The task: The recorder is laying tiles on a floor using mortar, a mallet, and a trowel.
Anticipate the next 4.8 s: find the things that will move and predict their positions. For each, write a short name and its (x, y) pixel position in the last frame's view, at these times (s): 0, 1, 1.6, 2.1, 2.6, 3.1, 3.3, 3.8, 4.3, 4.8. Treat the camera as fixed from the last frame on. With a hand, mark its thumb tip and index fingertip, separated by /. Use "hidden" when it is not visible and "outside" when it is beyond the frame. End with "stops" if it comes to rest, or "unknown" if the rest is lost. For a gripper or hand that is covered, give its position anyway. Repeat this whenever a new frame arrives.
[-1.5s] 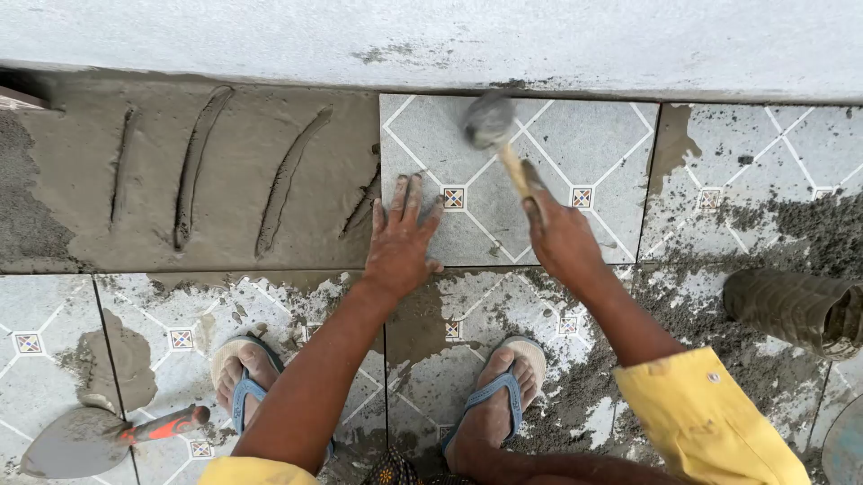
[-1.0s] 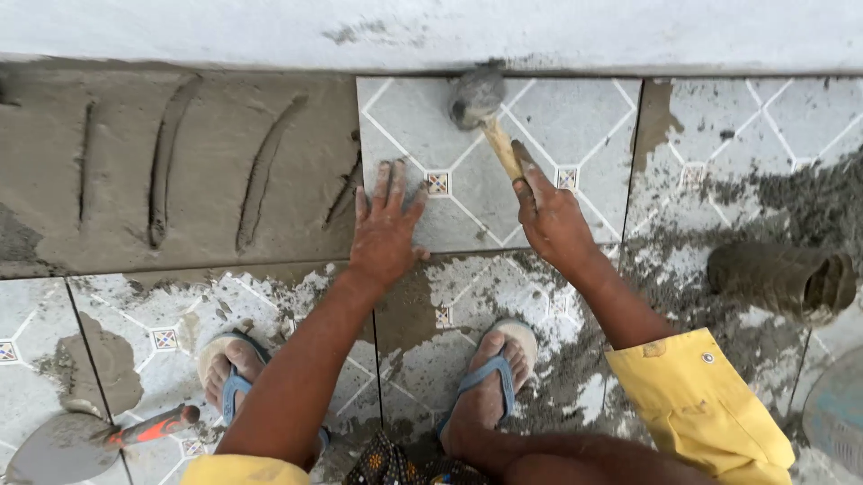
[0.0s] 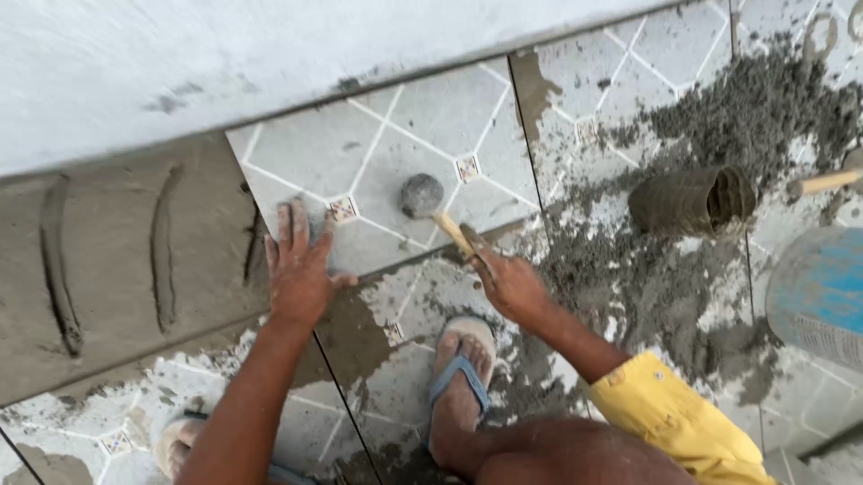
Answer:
rubber mallet with wooden handle: (438, 216) (484, 172) (487, 118) (468, 122) (526, 153) (447, 156) (455, 160) (508, 170) (465, 182) (639, 281)
left hand: (356, 282)/(331, 214) (348, 274)/(323, 209) (347, 272)/(321, 205) (356, 275)/(328, 210) (367, 278)/(345, 214) (370, 274)/(347, 213) (374, 275)/(354, 214) (357, 279)/(365, 208) (354, 273)/(369, 207) (440, 258)/(435, 203)
right hand: (473, 257)/(471, 226) (511, 224)/(514, 196) (507, 165)/(508, 131) (495, 174)/(494, 141) (446, 146)/(452, 131) (404, 176)/(402, 153) (421, 175)/(421, 159) (455, 177)/(458, 163) (429, 194)/(427, 180) (563, 245)/(567, 238)

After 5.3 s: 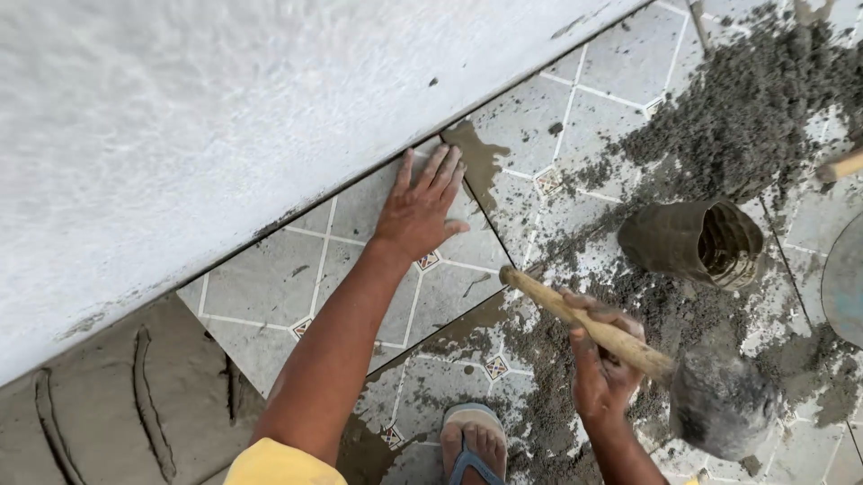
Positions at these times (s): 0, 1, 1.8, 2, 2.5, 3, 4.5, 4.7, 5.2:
rubber mallet with wooden handle: (663, 368) (692, 359) (503, 216) (485, 236) (549, 231) (521, 196) (479, 257) (472, 264) (520, 262)
left hand: (469, 228)/(462, 163) (525, 330)/(512, 273) (429, 304)/(402, 228) (429, 301)/(402, 226) (440, 305)/(414, 225) (419, 317)/(380, 237) (374, 331)/(347, 243) (378, 329)/(351, 237) (390, 306)/(352, 242)
right hand: (581, 328)/(589, 318) (609, 308)/(624, 299) (438, 240)/(439, 232) (423, 260)/(428, 249) (461, 244)/(459, 234) (446, 217)/(443, 209) (409, 283)/(406, 269) (404, 287)/(406, 271) (512, 310)/(508, 291)

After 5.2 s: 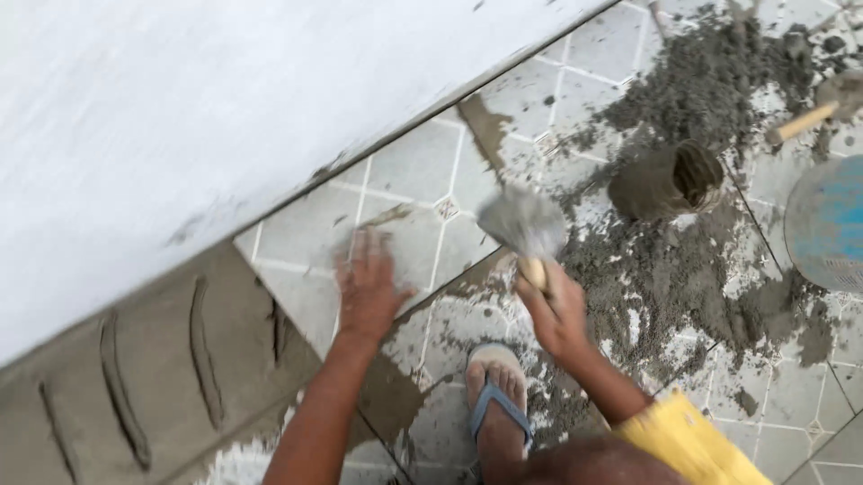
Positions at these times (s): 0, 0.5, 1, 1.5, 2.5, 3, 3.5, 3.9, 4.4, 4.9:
rubber mallet with wooden handle: (529, 245) (564, 338) (593, 272) (470, 266) (395, 199) (540, 198) (548, 283) stops
grey floor tile with white diamond pattern: (25, 384) (25, 384) (25, 384) (25, 384) (25, 384) (25, 384) (25, 384) (25, 384) outside outside
left hand: (414, 294)/(382, 235) (478, 222)/(464, 169) (398, 313)/(383, 244) (383, 329)/(366, 255) (385, 322)/(351, 253) (270, 349)/(276, 321) outside outside outside outside
right hand: (522, 278)/(518, 266) (560, 351)/(559, 354) (568, 300)/(569, 297) (488, 301)/(489, 297) (405, 254)/(397, 225) (539, 274)/(527, 257) (585, 316)/(571, 287) (156, 313)/(137, 279) outside outside

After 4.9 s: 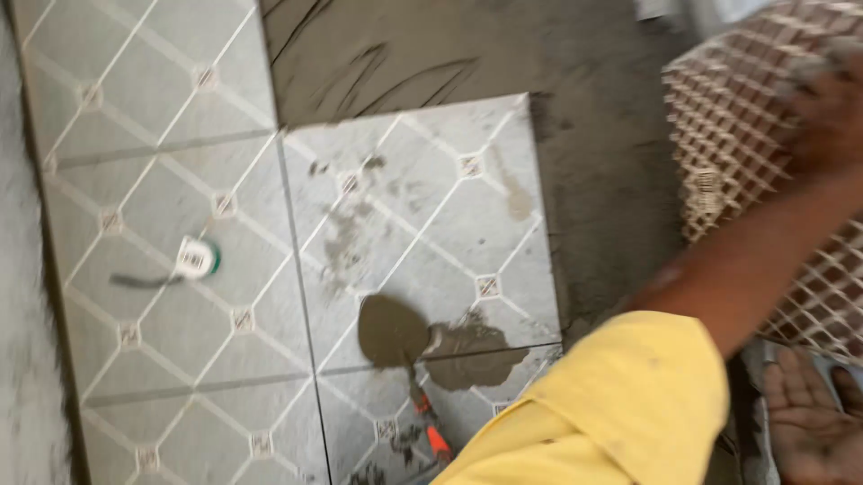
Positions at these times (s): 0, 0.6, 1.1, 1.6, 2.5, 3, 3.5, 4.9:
grey floor tile with white diamond pattern: (769, 175) (675, 148) (651, 224) (563, 337) (623, 396) (584, 413) (562, 451) (625, 416)
left hand: outside/(772, 31) outside (767, 273)/(744, 250) (593, 299)/(574, 295) (706, 430)/(684, 417) (652, 389)/(624, 385) (557, 351)/(525, 343) (708, 443)/(670, 438)
right hand: (787, 402)/(818, 355) outside/(779, 300) outside outside outside outside outside outside

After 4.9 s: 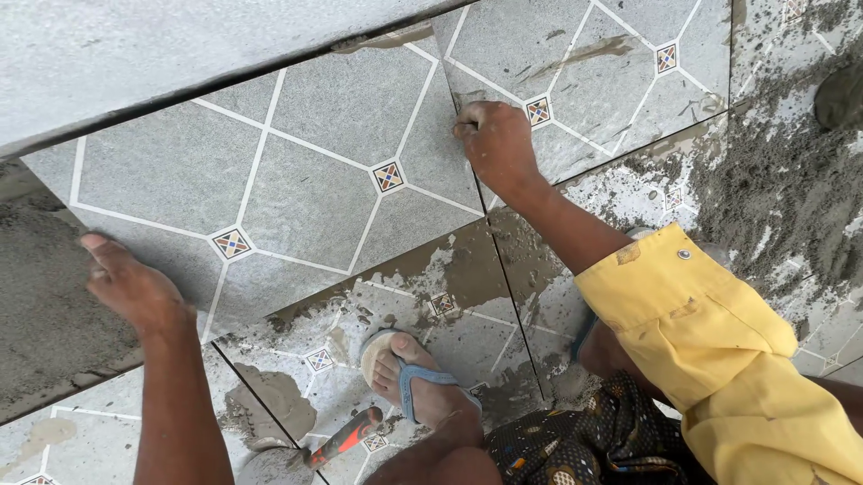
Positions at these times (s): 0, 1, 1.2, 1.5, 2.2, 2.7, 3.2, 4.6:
grey floor tile with white diamond pattern: (270, 175) (289, 185) (290, 182) (325, 168) (369, 151) (389, 122) (361, 103) (319, 131)
left hand: (85, 243)/(127, 271) (104, 232)/(151, 266) (101, 224)/(153, 260) (149, 202)/(146, 242) (219, 236)/(176, 239) (211, 237)/(193, 233) (212, 329)/(209, 322) (229, 311)/(229, 303)
right hand: (461, 129)/(460, 129) (457, 128)/(464, 129) (462, 128)/(466, 126) (486, 128)/(494, 133) (493, 131)/(498, 137) (502, 107)/(513, 106) (493, 91)/(500, 89) (341, 186)/(345, 160)

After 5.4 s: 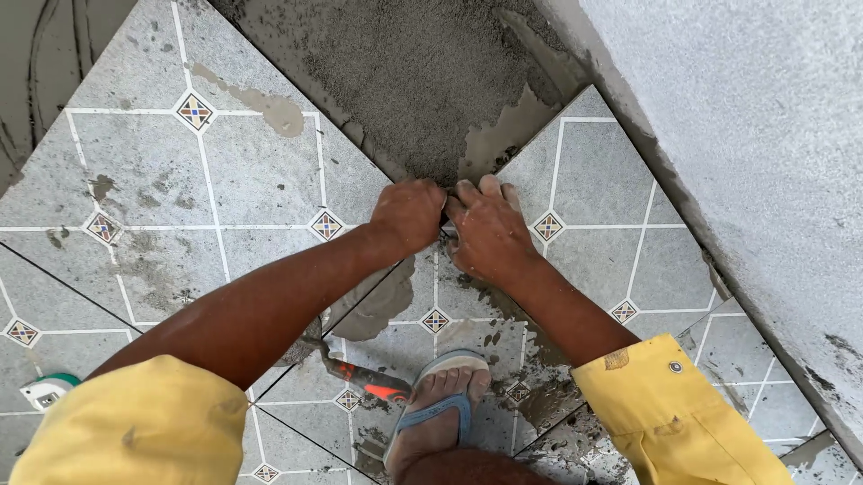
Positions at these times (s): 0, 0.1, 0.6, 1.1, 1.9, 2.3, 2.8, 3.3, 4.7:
grey floor tile with white diamond pattern: (593, 229) (593, 226) (593, 223) (589, 224) (584, 222) (573, 250) stops
left hand: (428, 216)/(428, 206) (426, 219)/(428, 208) (432, 225)/(437, 218) (422, 226)/(430, 219) (427, 213)/(427, 201) (424, 203)/(418, 209) (309, 124)/(278, 94) (420, 235)/(430, 199) (417, 283)/(443, 249)
right hand: (458, 250)/(451, 207) (457, 251)/(453, 203) (455, 252)/(451, 203) (450, 248)/(447, 201) (450, 242)/(447, 203) (465, 285)/(472, 247) (576, 316)/(595, 292) (596, 266)/(697, 225) outside

